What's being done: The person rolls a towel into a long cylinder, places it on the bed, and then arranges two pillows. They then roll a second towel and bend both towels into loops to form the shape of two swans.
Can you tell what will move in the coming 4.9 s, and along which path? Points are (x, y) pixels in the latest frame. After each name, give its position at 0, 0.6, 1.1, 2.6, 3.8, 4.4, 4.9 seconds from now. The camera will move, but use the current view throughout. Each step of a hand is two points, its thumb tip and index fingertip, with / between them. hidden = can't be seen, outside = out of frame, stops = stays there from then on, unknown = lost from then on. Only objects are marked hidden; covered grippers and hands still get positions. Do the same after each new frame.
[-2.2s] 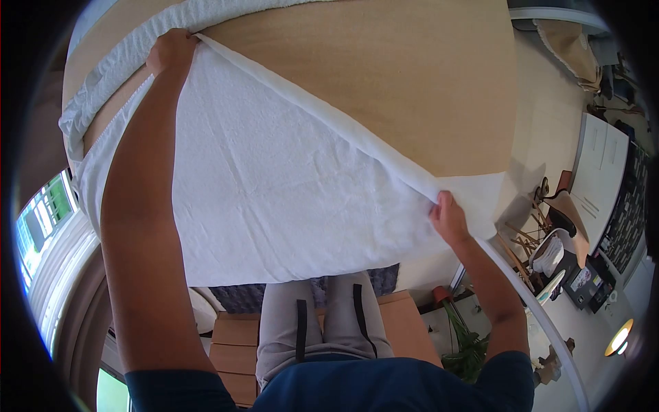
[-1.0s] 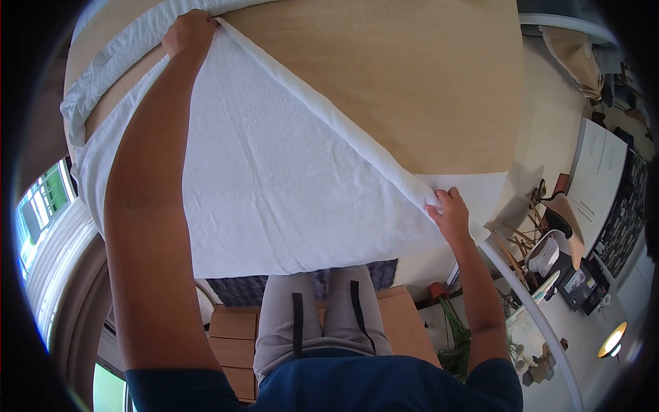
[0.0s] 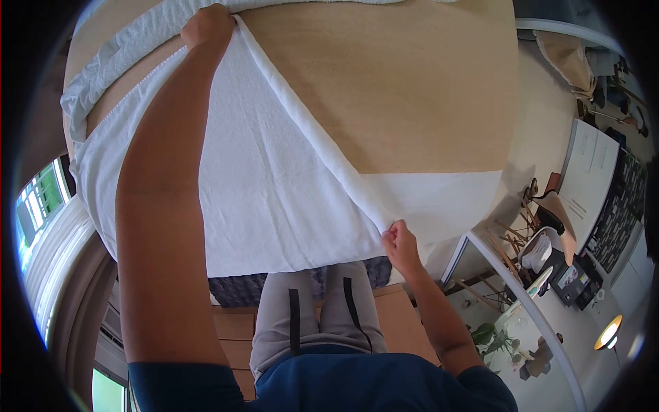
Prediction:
smooth white towel: (255, 177) (247, 180) (246, 179) (230, 182) (147, 176) (157, 189) (166, 181)
left hand: (228, 15)/(223, 13) (229, 15)/(223, 12) (230, 15)/(225, 14) (229, 18)/(221, 19) (230, 17)/(228, 17) (99, 220)/(88, 225) (71, 166)/(71, 162)
right hand: (384, 233)/(393, 225) (374, 237)/(386, 221) (366, 233)/(374, 217) (329, 256)/(344, 244) (217, 86)/(224, 47) (220, 55)/(238, 18) unknown

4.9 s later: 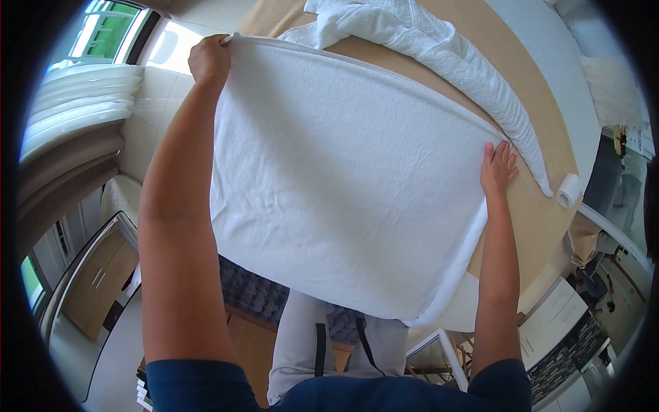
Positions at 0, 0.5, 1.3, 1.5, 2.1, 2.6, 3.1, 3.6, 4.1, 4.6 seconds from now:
smooth white towel: (345, 185) (338, 186) (369, 198) (370, 201) (372, 208) (376, 216) (389, 225) (397, 231) (399, 233) (402, 234)
left hand: (225, 39)/(225, 34) (239, 67)/(240, 50) (226, 100)/(243, 72) (217, 102)/(234, 75) (224, 118)/(240, 91) (212, 140)/(227, 113) (211, 169)/(229, 142) (218, 186)/(231, 153) (205, 195)/(222, 164) (216, 205)/(224, 179)

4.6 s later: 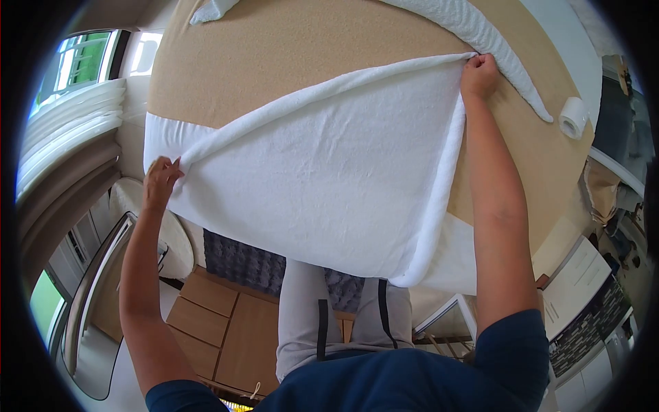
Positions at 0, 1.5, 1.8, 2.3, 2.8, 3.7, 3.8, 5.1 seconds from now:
smooth white towel: (350, 170) (374, 190) (377, 195) (387, 198) (394, 203) (401, 206) (402, 207) (420, 199)
left hand: (177, 173)/(176, 147) (215, 220)/(214, 190) (232, 238)/(224, 214) (254, 241)/(243, 219) (273, 242)/(261, 215) (316, 264)/(299, 249) (307, 261)/(294, 242) (364, 278)/(343, 257)

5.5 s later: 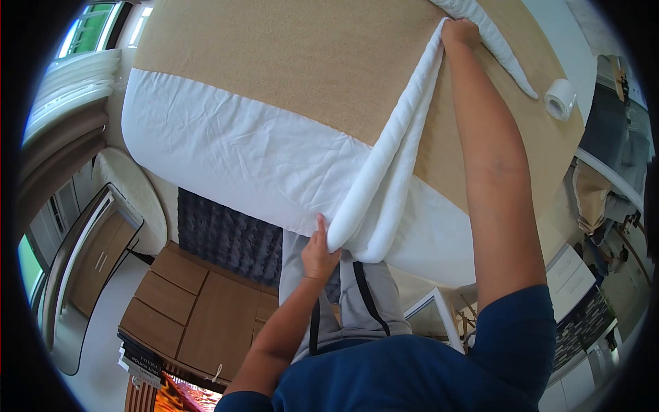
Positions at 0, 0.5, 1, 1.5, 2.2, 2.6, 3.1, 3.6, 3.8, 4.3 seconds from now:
smooth white towel: (389, 157) (392, 147) (382, 171) (370, 189) (360, 209) (355, 219) (356, 226) (350, 243) (349, 230) (346, 248)
left hand: (338, 243)/(318, 211) (343, 237)/(323, 208) (342, 236)/(327, 209) (341, 228)/(305, 215) (338, 258)/(323, 230) (341, 273)/(336, 256) (335, 284)/(338, 267) (332, 290)/(335, 280) (327, 279)/(322, 269) (320, 292)/(320, 281)
right hand: (450, 19)/(453, 24) (431, 156)/(434, 161) (363, 242)/(381, 241) (353, 247)/(371, 241) (348, 266)/(354, 246) (341, 268)/(332, 259) (347, 266)/(349, 255) (339, 292)/(329, 285) (331, 287)/(336, 276) (340, 294)/(335, 292)

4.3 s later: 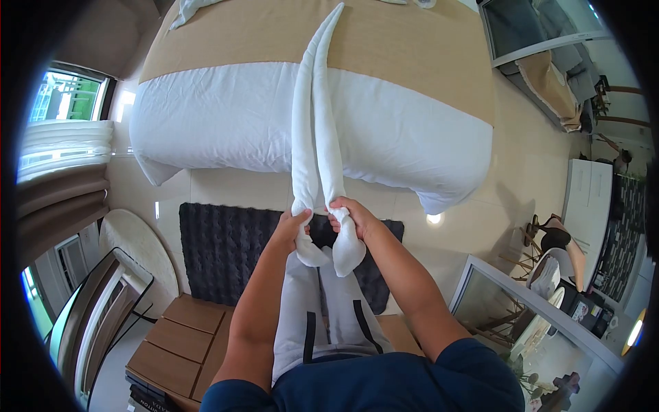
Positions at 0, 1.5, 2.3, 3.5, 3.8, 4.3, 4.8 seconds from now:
smooth white towel: (315, 139) (307, 141) (281, 152) (307, 172) (356, 45) (364, 25) (350, 32)
left hand: (311, 207)/(310, 203) (319, 215)/(305, 197) (282, 216)/(295, 218) (220, 89)/(230, 95) outside outside (280, 7)/(278, 11)
right hand: (332, 200)/(328, 205) (321, 210)/(329, 210) (292, 221)/(287, 213) (411, 226)/(412, 208) (464, 76)/(463, 74) (439, 28)/(437, 26) (437, 36)/(434, 30)

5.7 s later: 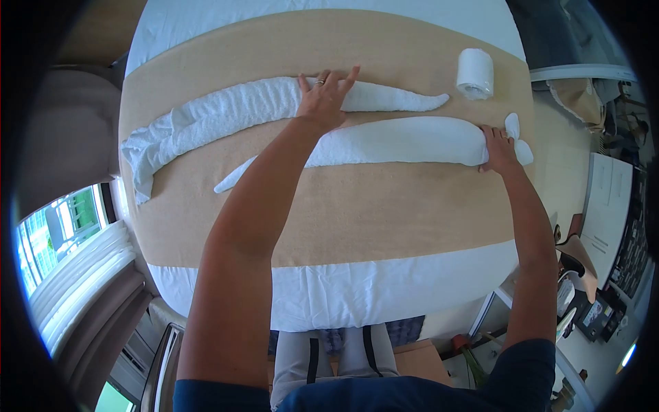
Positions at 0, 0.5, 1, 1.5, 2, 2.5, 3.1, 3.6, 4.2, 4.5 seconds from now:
smooth white towel: (381, 141) (347, 145) stops
textured white rolled towel: (263, 101) (251, 105) (252, 103) (269, 100) (255, 107) (250, 111) (257, 112) (232, 116) (256, 110) (242, 114)
left hand: (339, 106)/(355, 64) (152, 136)/(157, 112) (179, 121)/(184, 101) (173, 121)/(187, 134) (172, 126)/(180, 144) (176, 149)/(191, 150) (164, 174)/(164, 130) (138, 137)/(154, 112) (144, 141)/(158, 115) (127, 134)/(147, 112)
right hand: (485, 168)/(484, 126) (345, 153)/(340, 160) (178, 136)/(177, 133) (191, 145)/(192, 146) (190, 160)/(188, 155) (172, 166)/(174, 156) (162, 160)/(163, 155) (224, 136)/(212, 119) (345, 110)/(343, 95) (343, 108)/(343, 95)

